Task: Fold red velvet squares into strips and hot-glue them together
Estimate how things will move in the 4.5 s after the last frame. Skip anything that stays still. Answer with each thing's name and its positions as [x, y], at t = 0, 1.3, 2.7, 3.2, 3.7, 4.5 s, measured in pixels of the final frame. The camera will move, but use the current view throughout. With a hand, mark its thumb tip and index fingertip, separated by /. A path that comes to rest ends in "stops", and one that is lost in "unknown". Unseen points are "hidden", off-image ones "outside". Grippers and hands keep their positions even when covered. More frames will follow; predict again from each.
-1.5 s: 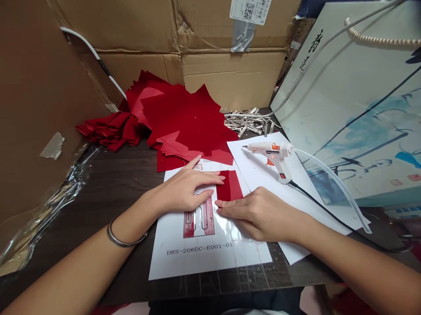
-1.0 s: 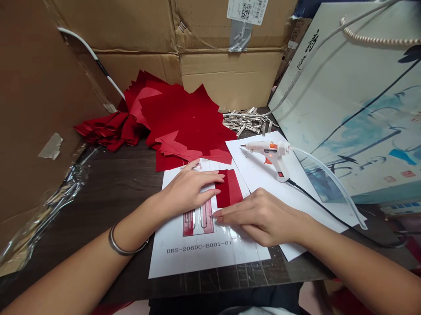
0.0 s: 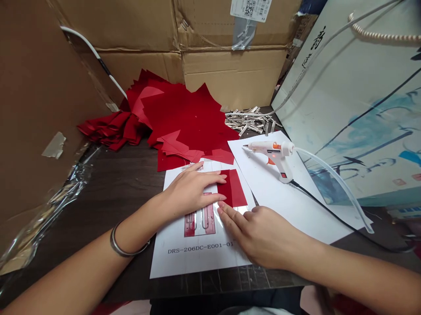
white hot glue gun: [274, 154] [274, 154] [274, 154] [274, 154] [274, 154] [276, 138]
left hand: [224, 197]/[225, 181] [219, 182]/[225, 170] [218, 186]/[227, 185] [226, 192]/[228, 184] stops
right hand: [239, 234]/[219, 211] [237, 215]/[218, 200] [250, 224]/[227, 219] unknown

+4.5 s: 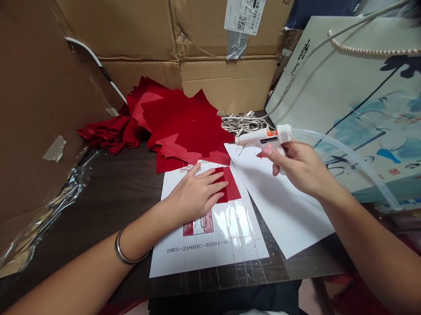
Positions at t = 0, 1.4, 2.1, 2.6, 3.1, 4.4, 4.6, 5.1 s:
white hot glue gun: [268, 140] [257, 156] [258, 157] [261, 158] [271, 173] [266, 171] [266, 169] [258, 171]
right hand: [263, 150]/[266, 159] [254, 163]/[279, 173] [255, 165]/[281, 176] [259, 169]/[285, 181] [274, 183]/[284, 192] [267, 180]/[281, 190] [265, 178]/[278, 188] [261, 181]/[279, 189]

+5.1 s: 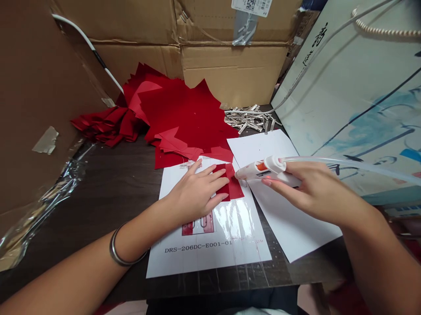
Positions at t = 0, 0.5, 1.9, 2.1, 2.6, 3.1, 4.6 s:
white hot glue gun: [264, 170] [258, 169] [274, 149] stops
left hand: [225, 195]/[228, 183] [226, 196]/[226, 179] [227, 197]/[226, 181] [227, 197]/[226, 182] [223, 194]/[226, 180] [219, 191]/[220, 181] [215, 183]/[220, 174]
right hand: [266, 181]/[285, 189] [261, 181]/[278, 186] [247, 161]/[243, 179] [242, 167]/[237, 181] [236, 183]/[226, 179] [231, 189]/[221, 178] [228, 193]/[219, 178]

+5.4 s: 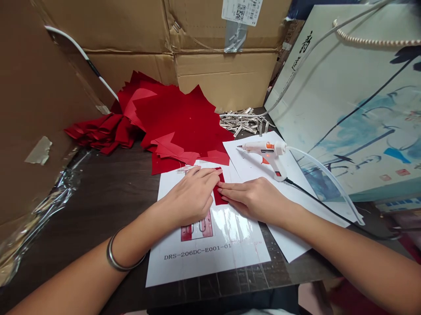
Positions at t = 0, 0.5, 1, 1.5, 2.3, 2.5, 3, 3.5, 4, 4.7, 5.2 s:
small folded red velvet piece: [219, 188] [218, 186] [218, 185] [219, 186] [220, 174] [222, 167] [228, 181] [234, 186] [233, 186] [233, 186] [234, 180]
left hand: [207, 191]/[222, 177] [204, 187]/[216, 181] [204, 188]/[216, 176] [205, 187]/[216, 181] [210, 169]/[210, 166] [225, 182]/[218, 194] [230, 199]/[213, 212] [231, 203]/[227, 217] [230, 202]/[226, 215] [232, 203]/[227, 216] [230, 195]/[229, 202]
right hand: [228, 198]/[218, 192] [229, 199]/[218, 193] [229, 200]/[218, 195] [229, 218]/[218, 206] [224, 175]/[228, 182] [225, 172]/[230, 178] [227, 175]/[235, 193] [235, 168]/[241, 182] [234, 168]/[233, 177] [234, 169]/[232, 181] [233, 170]/[238, 181]

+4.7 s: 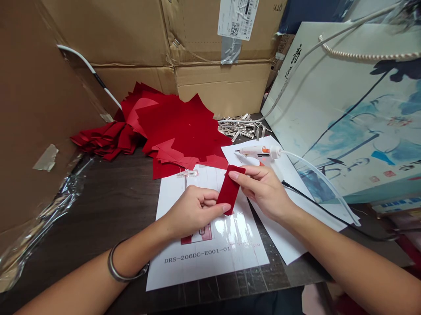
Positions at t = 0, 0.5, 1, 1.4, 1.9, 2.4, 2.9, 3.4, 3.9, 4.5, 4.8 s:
small folded red velvet piece: [230, 189] [231, 183] [219, 175] [216, 170] [220, 188] [219, 190] [213, 184] [213, 183] [216, 191] stops
white hot glue gun: [264, 155] [264, 155] [264, 155] [264, 155] [264, 155] [266, 158] [275, 162] [262, 174] [254, 181] [248, 183] [248, 182]
left hand: [230, 206]/[225, 219] [228, 198]/[227, 205] [208, 173]/[207, 180] [202, 168]/[198, 160] [218, 196]/[218, 178] [222, 195]/[227, 183] [219, 190]/[222, 178] [218, 188]/[222, 177] [212, 187]/[212, 189] [211, 191]/[214, 190] [211, 191]/[214, 190]
right hand: [230, 173]/[229, 184] [230, 174]/[234, 184] [228, 172]/[228, 174] [229, 173]/[232, 176] [232, 193]/[233, 179] [261, 175]/[272, 159] [264, 171]/[263, 179] [251, 183]/[246, 182] [247, 189]/[247, 190] [244, 193]/[255, 197] [244, 190]/[257, 195]

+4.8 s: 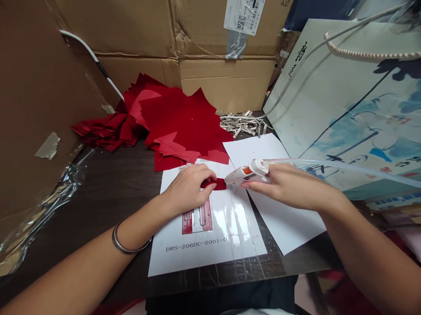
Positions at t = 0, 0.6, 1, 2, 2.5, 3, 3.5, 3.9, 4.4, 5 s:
small folded red velvet piece: [216, 184] [215, 184] [216, 183] [215, 173] [218, 176] [226, 179] [225, 184] [225, 182] [226, 186] [223, 190]
white hot glue gun: [249, 174] [241, 168] [251, 171] [270, 155] stops
left hand: [212, 184]/[215, 183] [212, 184]/[215, 185] [213, 183]/[214, 181] [218, 181]/[221, 168] [216, 184]/[222, 166] [221, 184]/[225, 179] [221, 184]/[223, 183] [222, 182]/[222, 183] [224, 181]/[226, 182] [217, 176]/[222, 179]
right hand: [245, 183]/[257, 189] [239, 177]/[256, 182] [248, 181]/[264, 187] [263, 196]/[270, 178] [221, 183]/[220, 174] [234, 184]/[225, 180] [230, 184]/[227, 184] [230, 181]/[227, 181] [230, 180]/[229, 182] [225, 184]/[224, 180]

